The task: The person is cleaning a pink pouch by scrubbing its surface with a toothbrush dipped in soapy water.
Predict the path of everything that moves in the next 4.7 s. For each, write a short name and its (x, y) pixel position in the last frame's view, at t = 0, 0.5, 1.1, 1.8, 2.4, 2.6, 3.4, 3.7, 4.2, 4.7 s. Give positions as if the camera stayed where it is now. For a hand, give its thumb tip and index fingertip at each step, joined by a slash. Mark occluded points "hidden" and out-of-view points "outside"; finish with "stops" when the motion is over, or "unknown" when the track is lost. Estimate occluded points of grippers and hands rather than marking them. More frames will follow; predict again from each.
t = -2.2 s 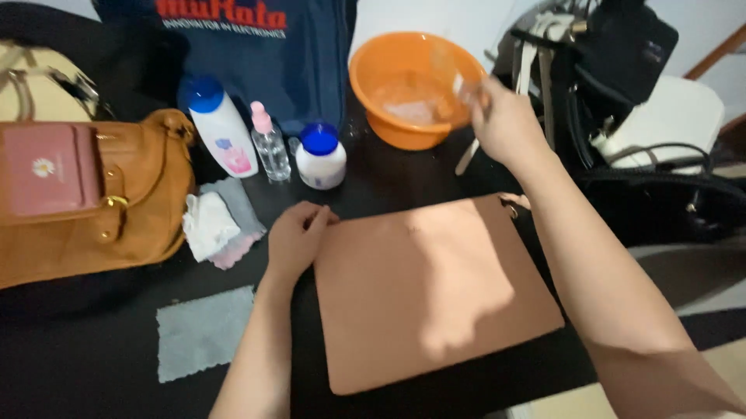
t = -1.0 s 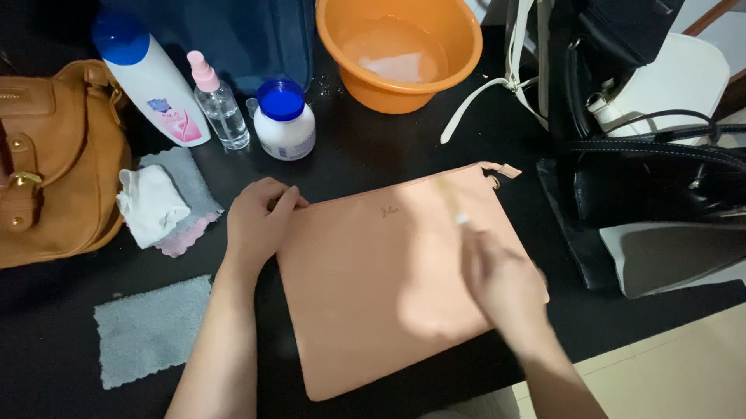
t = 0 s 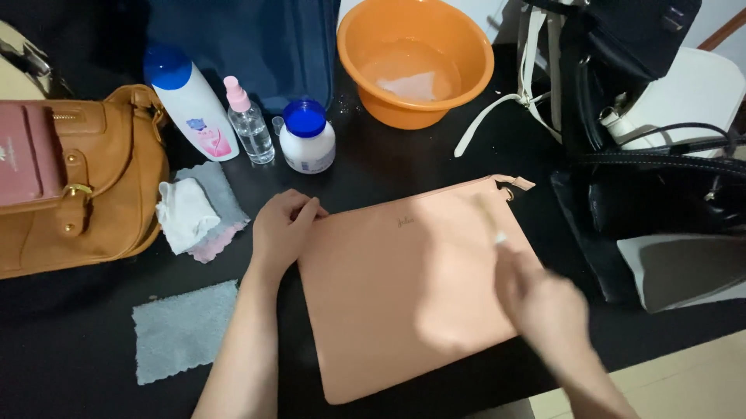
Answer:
yellow and white toothbrush: (500, 237) (506, 237) (513, 233) (479, 232) (431, 270) (432, 263) (512, 235) (525, 234) (520, 216) (482, 244)
right hand: (503, 265)/(508, 261) (503, 267)/(508, 269) (508, 267)/(511, 262) (491, 255)/(493, 250) (451, 288)/(442, 271) (450, 283)/(443, 262) (505, 260)/(512, 263) (523, 266)/(527, 260) (519, 247)/(522, 241) (492, 265)/(494, 266)

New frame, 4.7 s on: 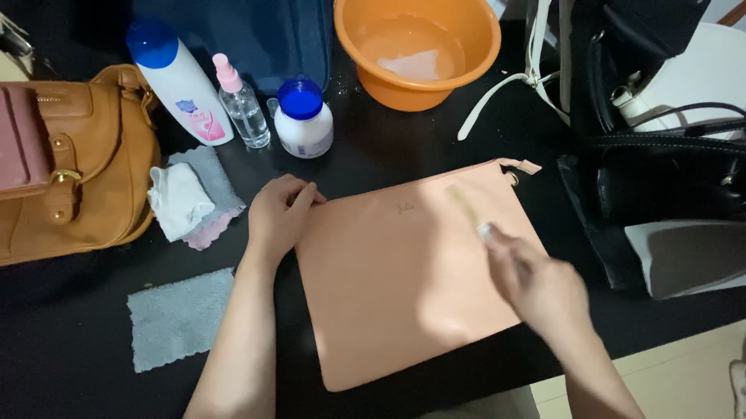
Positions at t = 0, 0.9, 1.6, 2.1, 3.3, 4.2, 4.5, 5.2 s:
yellow and white toothbrush: (485, 230) (475, 243) (518, 227) (455, 260) (529, 230) (447, 249) (465, 239) (505, 237)
right hand: (495, 252)/(497, 253) (491, 269)/(488, 254) (514, 259)/(523, 258) (474, 283)/(464, 264) (526, 265)/(528, 257) (456, 286)/(448, 263) (469, 275)/(467, 270) (513, 270)/(508, 254)

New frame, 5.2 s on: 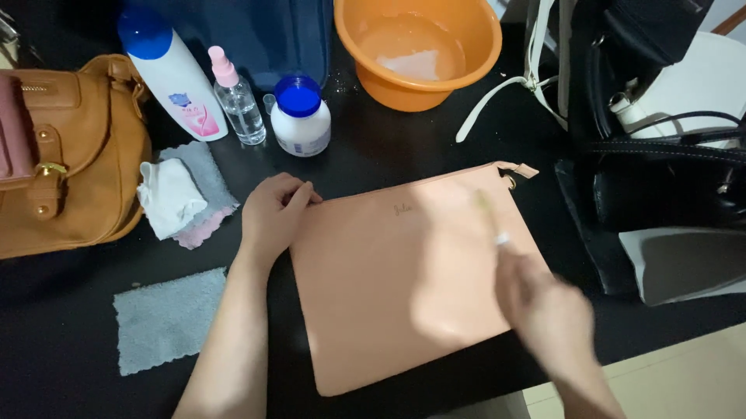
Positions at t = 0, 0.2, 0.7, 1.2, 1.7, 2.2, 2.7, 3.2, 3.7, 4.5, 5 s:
yellow and white toothbrush: (502, 240) (521, 231) (498, 212) (486, 248) (478, 263) (490, 251) (486, 259) (490, 252) (526, 235) (431, 287) (419, 301)
right hand: (510, 273)/(505, 257) (519, 265)/(519, 257) (495, 243)/(497, 240) (503, 279)/(500, 257) (502, 289)/(498, 267) (513, 276)/(514, 263) (506, 285)/(503, 265) (502, 283)/(502, 274) (533, 266)/(535, 255) (458, 310)/(445, 284) (455, 315)/(445, 300)

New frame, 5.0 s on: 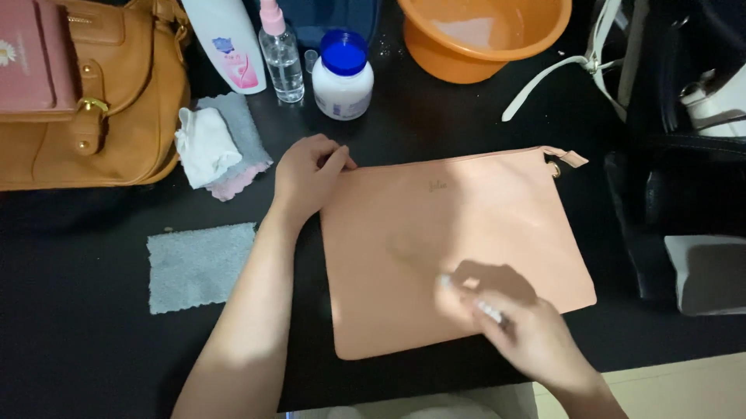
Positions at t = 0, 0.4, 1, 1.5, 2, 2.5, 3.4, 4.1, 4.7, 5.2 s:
yellow and white toothbrush: (446, 282) (450, 274) (453, 252) (444, 281) (433, 303) (440, 294) (446, 334) (454, 307) (451, 288) (490, 248)
right hand: (482, 300)/(473, 284) (475, 301)/(461, 286) (473, 286)/(457, 264) (475, 309)/(459, 297) (471, 322)/(454, 314) (467, 319)/(454, 307) (478, 341)/(462, 330) (485, 318)/(467, 306) (485, 308)/(471, 282) (504, 289)/(497, 260)

